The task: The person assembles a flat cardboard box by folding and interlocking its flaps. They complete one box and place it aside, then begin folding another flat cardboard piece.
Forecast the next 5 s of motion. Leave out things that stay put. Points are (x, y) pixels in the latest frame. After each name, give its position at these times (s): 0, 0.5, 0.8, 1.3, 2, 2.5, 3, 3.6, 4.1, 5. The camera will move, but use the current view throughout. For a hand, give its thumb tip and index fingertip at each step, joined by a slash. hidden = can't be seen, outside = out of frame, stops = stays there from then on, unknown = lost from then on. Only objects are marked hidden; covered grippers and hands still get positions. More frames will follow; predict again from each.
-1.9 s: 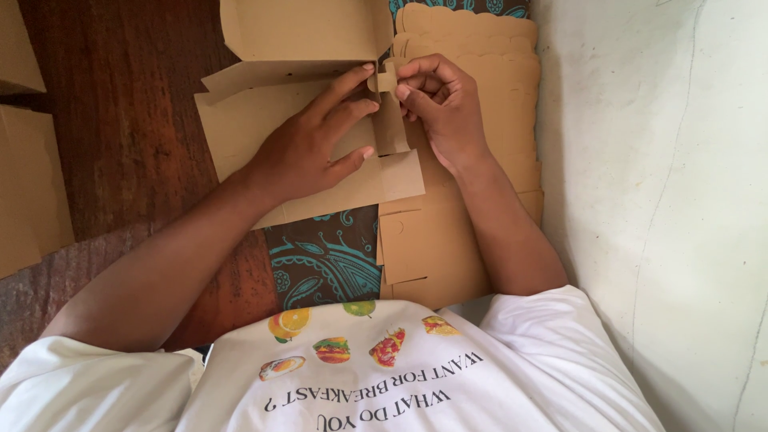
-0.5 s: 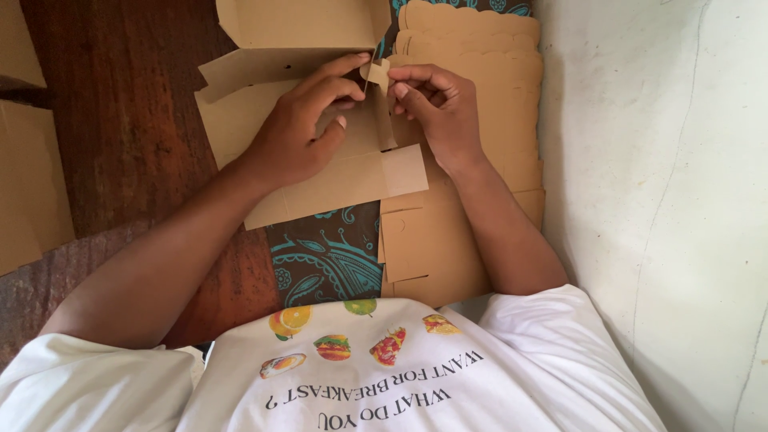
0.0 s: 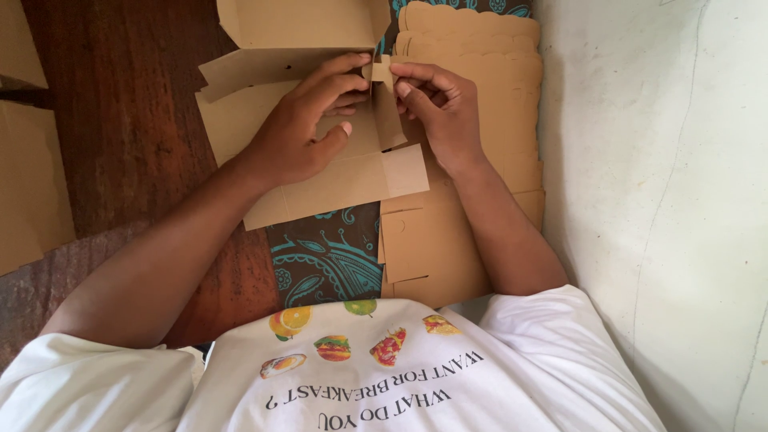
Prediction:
brown cardboard box with hinged lid: (307, 91) (307, 90) (307, 90) (307, 90) (309, 88) (306, 56) (318, 60) (310, 67) (304, 68) (300, 73)
left hand: (343, 126)/(367, 89) (357, 127)/(373, 87) (358, 129)/(373, 97) (358, 131)/(374, 103) (256, 109)/(245, 83) (232, 107)/(223, 71) (213, 89)/(213, 63) (231, 92)/(240, 70) (227, 93)/(217, 64) (230, 95)/(212, 64)
right hand: (399, 85)/(392, 72) (398, 88)/(390, 71) (396, 92)/(389, 67) (383, 97)/(381, 71) (374, 122)/(390, 75) (261, 129)/(253, 73) (276, 126)/(266, 94) (275, 131)/(247, 76) (267, 148)/(239, 99) (267, 153)/(241, 86)

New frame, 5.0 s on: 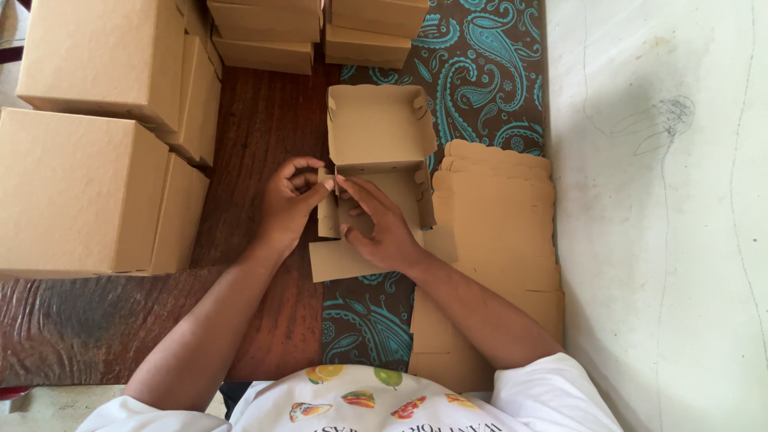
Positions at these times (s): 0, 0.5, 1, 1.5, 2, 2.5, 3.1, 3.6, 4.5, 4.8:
left hand: (328, 182)/(322, 163) (327, 181)/(326, 165) (327, 182)/(324, 165) (332, 181)/(326, 168) (332, 179)/(328, 172) (340, 180)/(330, 178) (345, 188)/(330, 173) (435, 266)/(441, 241) (434, 254)/(422, 262) (431, 248)/(415, 261)
right hand: (344, 223)/(341, 177) (345, 222)/(344, 174) (348, 219)/(349, 170) (345, 222)/(345, 173) (345, 225)/(341, 179) (349, 221)/(344, 182) (370, 208)/(365, 181) (438, 224)/(437, 193) (447, 219)/(447, 190) (451, 217)/(453, 187)

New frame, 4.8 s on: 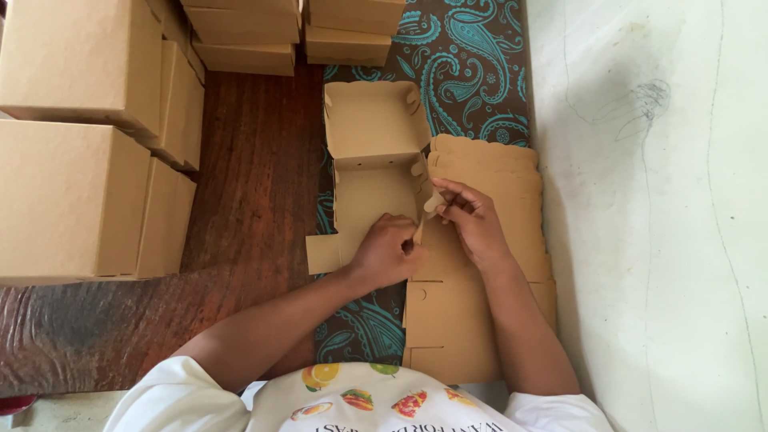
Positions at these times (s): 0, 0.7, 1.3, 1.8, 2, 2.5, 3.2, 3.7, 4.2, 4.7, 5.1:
brown cardboard box with hinged lid: (377, 166) (383, 150) (383, 152) (383, 149) (385, 151) (387, 148) (386, 150) (386, 150) (384, 149) (384, 150) (376, 156)
left hand: (418, 242)/(403, 256) (433, 216)/(432, 192) (427, 214)/(426, 197) (430, 209)/(427, 193) (429, 212)/(428, 197) (426, 212)/(430, 199) (426, 213)/(430, 200) (425, 213)/(432, 202) (424, 216)/(431, 203) (410, 206)/(423, 185) (333, 207)/(325, 213)
right hand: (437, 211)/(438, 181) (440, 205)/(434, 190) (430, 212)/(432, 193) (431, 209)/(424, 196) (431, 209)/(424, 196) (430, 211)/(426, 200) (431, 210)/(424, 197) (430, 208)/(428, 192) (435, 208)/(439, 191) (430, 212)/(436, 189) (414, 226)/(404, 215)

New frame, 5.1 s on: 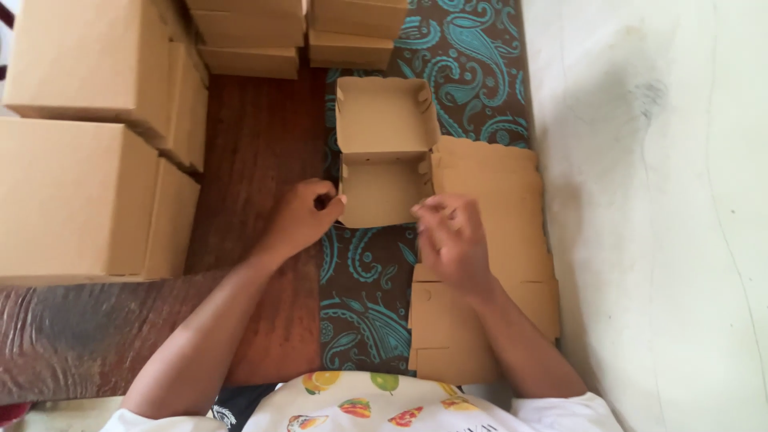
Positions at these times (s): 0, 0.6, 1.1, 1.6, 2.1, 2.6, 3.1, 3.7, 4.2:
left hand: (342, 204)/(334, 211) (329, 191)/(333, 204) (333, 191)/(335, 198) (347, 197)/(349, 201) (349, 199)/(352, 203) stops
right hand: (424, 223)/(414, 212) (360, 233)/(368, 244) (369, 226)/(379, 240) (351, 216)/(367, 205) (361, 210)/(358, 201) (361, 211)/(357, 202) (359, 210)/(357, 196) stops

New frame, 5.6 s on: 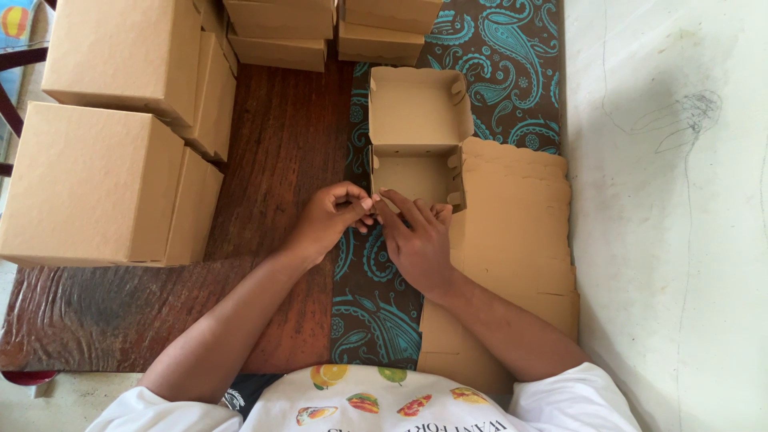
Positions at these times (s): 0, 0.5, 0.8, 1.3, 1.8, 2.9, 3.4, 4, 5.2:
brown cardboard box with hinged lid: (418, 144) (417, 145) (414, 168) (409, 177) (395, 170) (385, 182) (386, 167) (385, 155) (391, 148)
left hand: (370, 201)/(370, 202) (374, 204)/(370, 208) (351, 183)/(339, 175) (363, 206)/(356, 192) (340, 192)/(337, 181) (323, 170)/(335, 141) (331, 180)/(336, 136) (346, 187)/(348, 146) (360, 209)/(363, 155)
right hand: (387, 212)/(372, 197) (378, 214)/(375, 200) (367, 236)/(364, 215) (359, 247)/(354, 226) (458, 154)/(463, 122) (436, 174)/(441, 145) (440, 177)/(430, 150) (424, 181)/(419, 163) (418, 185)/(435, 162)

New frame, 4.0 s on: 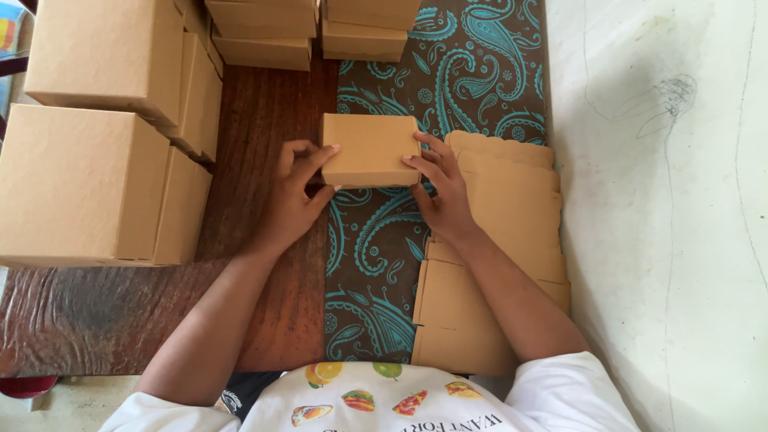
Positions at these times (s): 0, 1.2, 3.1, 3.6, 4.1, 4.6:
left hand: (334, 183)/(334, 143) (349, 204)/(349, 151) unknown
right hand: (410, 174)/(404, 156) (406, 179)/(421, 156) (465, 141)/(447, 119) (464, 142)/(446, 119) (453, 155)/(442, 134) (485, 148)/(469, 143)

